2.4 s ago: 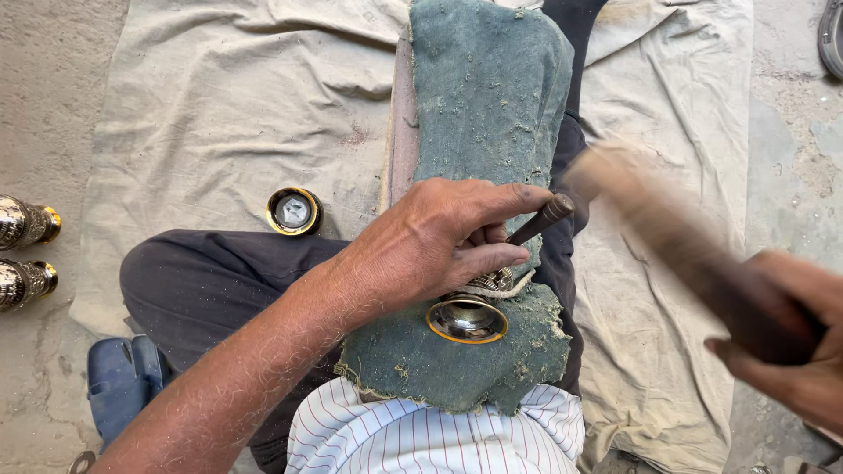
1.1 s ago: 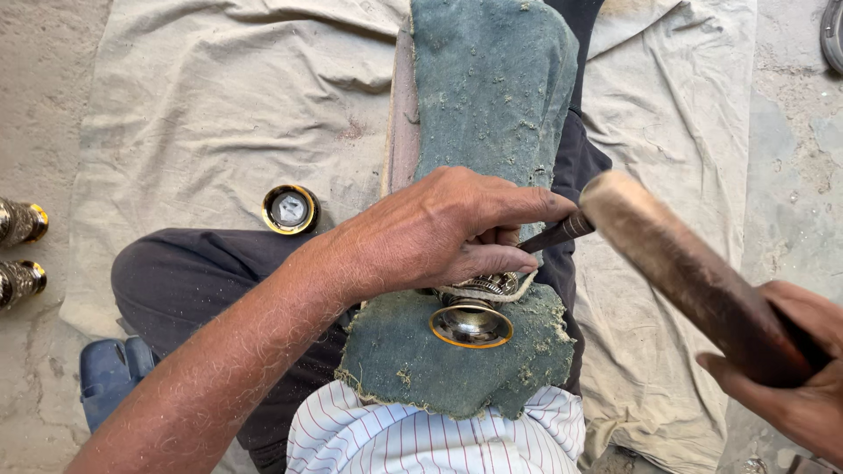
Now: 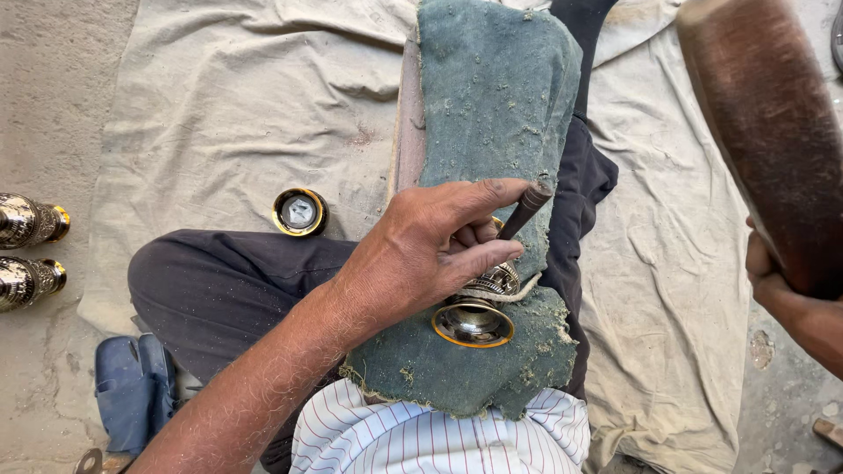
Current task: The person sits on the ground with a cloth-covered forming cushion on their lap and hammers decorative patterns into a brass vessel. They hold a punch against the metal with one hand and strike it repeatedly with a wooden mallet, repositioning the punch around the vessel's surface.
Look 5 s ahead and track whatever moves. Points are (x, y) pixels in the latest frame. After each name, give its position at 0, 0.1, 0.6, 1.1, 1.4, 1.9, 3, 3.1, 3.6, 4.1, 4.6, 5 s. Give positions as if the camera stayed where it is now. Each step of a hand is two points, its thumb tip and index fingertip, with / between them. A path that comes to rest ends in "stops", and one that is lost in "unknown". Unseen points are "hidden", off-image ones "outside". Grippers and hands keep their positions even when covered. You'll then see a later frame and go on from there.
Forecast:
wooden mallet: (774, 145) (698, 226) (754, 196) (787, 205) (715, 239) (821, 207) (715, 252) (698, 257) (748, 248) (730, 275) (695, 283) (696, 295)
metal punch: (523, 212) (525, 215) (527, 219) (532, 223) (532, 225) (536, 227) (561, 235) (563, 234) (569, 246) (577, 248) (578, 253) (582, 256)
left hand: (515, 259)/(531, 186) (515, 261)/(534, 191) (515, 263)/(537, 196) (518, 264)/(543, 193) (515, 268)/(547, 201) (517, 268)/(556, 206) (548, 269)/(563, 213) (549, 274)/(567, 216) (548, 280)/(577, 224) (547, 280)/(588, 223) (547, 287)/(591, 232) (551, 287)/(598, 233)
right hand: (748, 272)/(749, 256) (744, 265)/(734, 238) (763, 304)/(754, 258) (776, 296)/(770, 267) (747, 316)/(757, 306) (752, 312)/(747, 294) (713, 342)/(726, 314) (706, 343)/(716, 306) (713, 337)/(723, 307) (705, 347)/(717, 319) (698, 349)/(709, 328) (697, 358)/(709, 338)

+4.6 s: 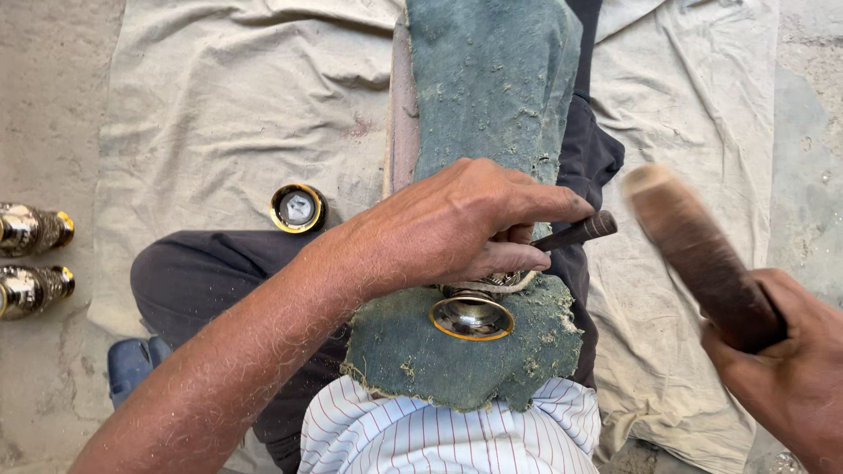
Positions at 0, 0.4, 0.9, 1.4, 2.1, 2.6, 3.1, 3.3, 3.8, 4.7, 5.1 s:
wooden mallet: (705, 261) (706, 273) (744, 266) (811, 292) (742, 257) (759, 247) (783, 265) (785, 272) (685, 284) (694, 284) (689, 296)
metal punch: (574, 234) (578, 236) (581, 239) (585, 242) (575, 224) (581, 237) (587, 239) (590, 241) (590, 247) (592, 252) (593, 253)
left hand: (543, 271)/(587, 211) (546, 271)/(595, 212) (548, 275)/(600, 215) (551, 273)/(612, 213) (552, 265)/(571, 205) (553, 269)/(586, 214) (550, 275)/(596, 218) (554, 276)/(602, 216) (551, 276)/(603, 222) (555, 286)/(611, 230) (561, 283)/(619, 227)
right hand: (708, 329)/(720, 306) (708, 339)/(720, 317) (731, 346)/(740, 330) (716, 337)/(738, 312) (693, 341)/(707, 317) (688, 328)/(706, 305) (684, 333)/(700, 309) (680, 332)/(699, 310) (676, 335)/(693, 322) (687, 335)/(708, 316) (682, 333)/(703, 323)

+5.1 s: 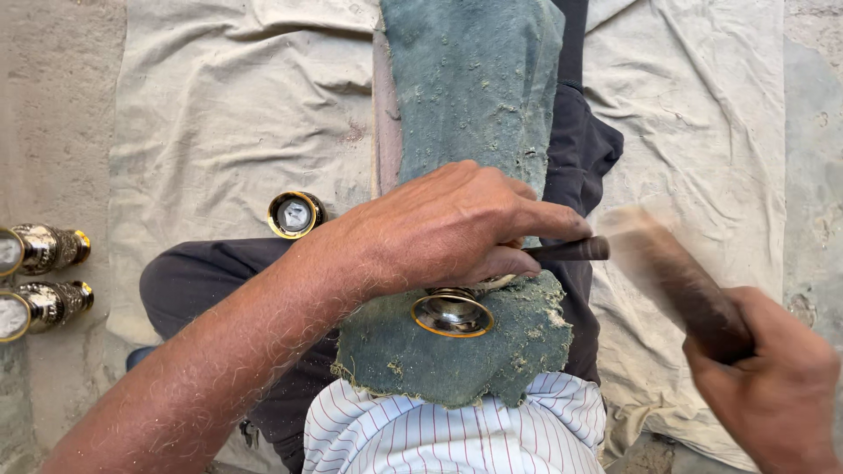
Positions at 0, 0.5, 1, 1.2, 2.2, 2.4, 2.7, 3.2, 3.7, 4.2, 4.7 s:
wooden mallet: (682, 287) (648, 293) (636, 297) (636, 291) (652, 267) (746, 288) (752, 243) (766, 281) (745, 188) (818, 229) (799, 95)
metal punch: (568, 250) (580, 257) (574, 259) (568, 254) (563, 237) (558, 222) (557, 229) (544, 210) (543, 199) (533, 196) (513, 182)
left hand: (538, 281)/(592, 223) (538, 285)/(585, 236) (536, 287)/(583, 241) (536, 281)/(582, 229) (526, 269)/(568, 214) (527, 260)/(572, 204) (521, 266)/(565, 213) (519, 251)/(560, 186) (519, 246)/(550, 178) (510, 240)/(546, 173) (502, 236)/(521, 166)
right hand: (677, 325)/(697, 314) (594, 351)/(611, 330) (617, 342)/(633, 321) (620, 337)/(632, 322) (650, 322)/(664, 296) (658, 308)/(692, 289) (658, 297)/(684, 266) (685, 293)/(722, 267) (712, 265)/(722, 226) (744, 255)/(769, 227) (777, 233)/(772, 200)

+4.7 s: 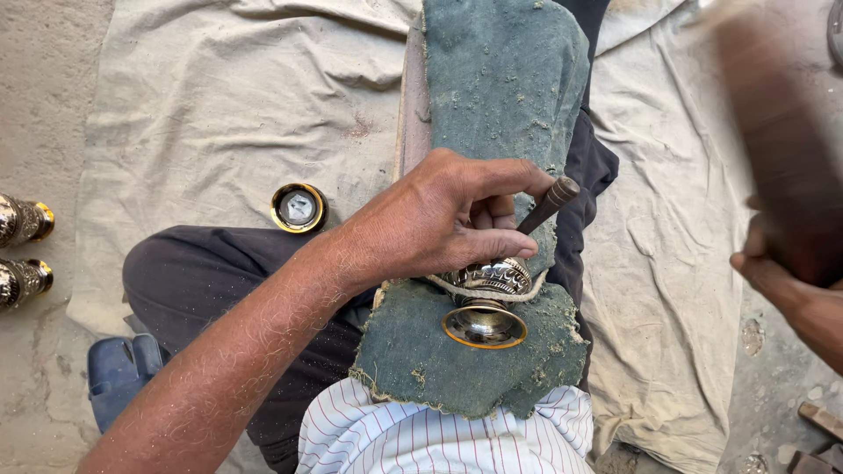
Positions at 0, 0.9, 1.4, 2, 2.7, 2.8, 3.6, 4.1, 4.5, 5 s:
wooden mallet: (784, 151) (839, 249) (816, 117) (692, 170) hidden hidden (577, 419) (560, 329) (694, 298) (671, 277)
metal punch: (547, 207) (524, 201) (511, 212) (484, 206) (525, 324) (528, 320) (449, 297) (559, 241) (566, 236) (573, 251)
engraved brass vase: (490, 279) (490, 279) (490, 279) (490, 279) (492, 275) (485, 267) (522, 313) stops
left hand: (531, 258)/(554, 193) (517, 254)/(528, 187) (503, 259)/(533, 199) (487, 249)/(493, 195) (470, 336)/(509, 290) (470, 338)/(503, 286) (443, 333)/(447, 284) (546, 285)/(568, 231) (552, 273)/(580, 218) (548, 285)/(579, 233)
right hand: (752, 270)/(750, 239) (762, 241)/(767, 206) (762, 245)/(772, 205) (751, 236)/(765, 186) (529, 372)/(546, 347) (494, 350)/(513, 327) (592, 327)/(597, 311) (554, 376)/(576, 305) (605, 374)/(632, 333) (626, 360)/(647, 327)

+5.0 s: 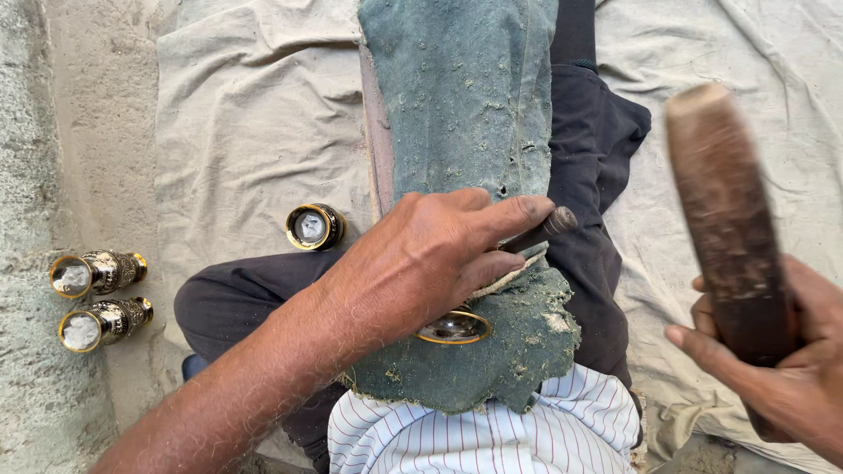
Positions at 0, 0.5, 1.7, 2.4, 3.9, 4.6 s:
wooden mallet: (731, 237) (766, 237) (703, 296) (751, 296) (702, 215) (740, 198)
metal punch: (541, 230) (544, 231) (553, 241) (556, 243) (515, 213) (523, 214)
left hand: (520, 270)/(544, 210) (519, 270)/(555, 204) (514, 275)/(567, 210) (523, 281)/(577, 217) (505, 252)/(522, 178) (508, 259)/(532, 182)
right hand: (682, 341)/(707, 300) (680, 346)/(711, 307) (680, 382)/(707, 360) (686, 389)/(714, 365) (764, 276)/(766, 236) (749, 288)/(757, 244)

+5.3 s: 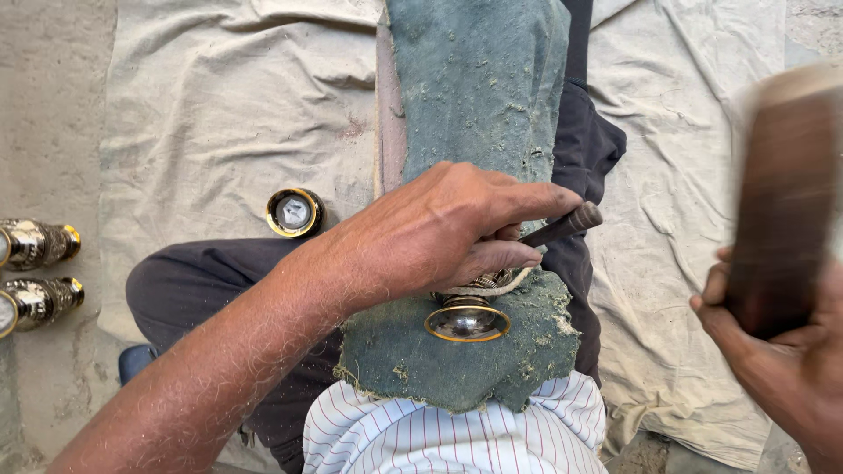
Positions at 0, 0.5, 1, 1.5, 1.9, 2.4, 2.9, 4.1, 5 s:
wooden mallet: (784, 211) (792, 216) (802, 291) (716, 137) (734, 139) (736, 179) (685, 217) (830, 227) (661, 200)
metal punch: (562, 226) (565, 231) (519, 202) (513, 201) (519, 204) (527, 209) (532, 213) (518, 200) (493, 207)
left hand: (529, 269)/(575, 200) (529, 268)/(578, 201) (511, 247)/(527, 181) (507, 245)/(512, 173) (511, 252)/(525, 176) (515, 254)/(537, 182) (519, 258)/(546, 183) (506, 248)/(534, 175) (495, 247)/(500, 170)
right hand: (708, 314)/(722, 281) (708, 304)/(732, 266) (724, 298)/(737, 262) (743, 233)/(748, 186) (735, 253)/(751, 203) (732, 277)/(732, 246) (743, 294)/(744, 242) (735, 288)/(736, 239) (758, 239)/(752, 190)

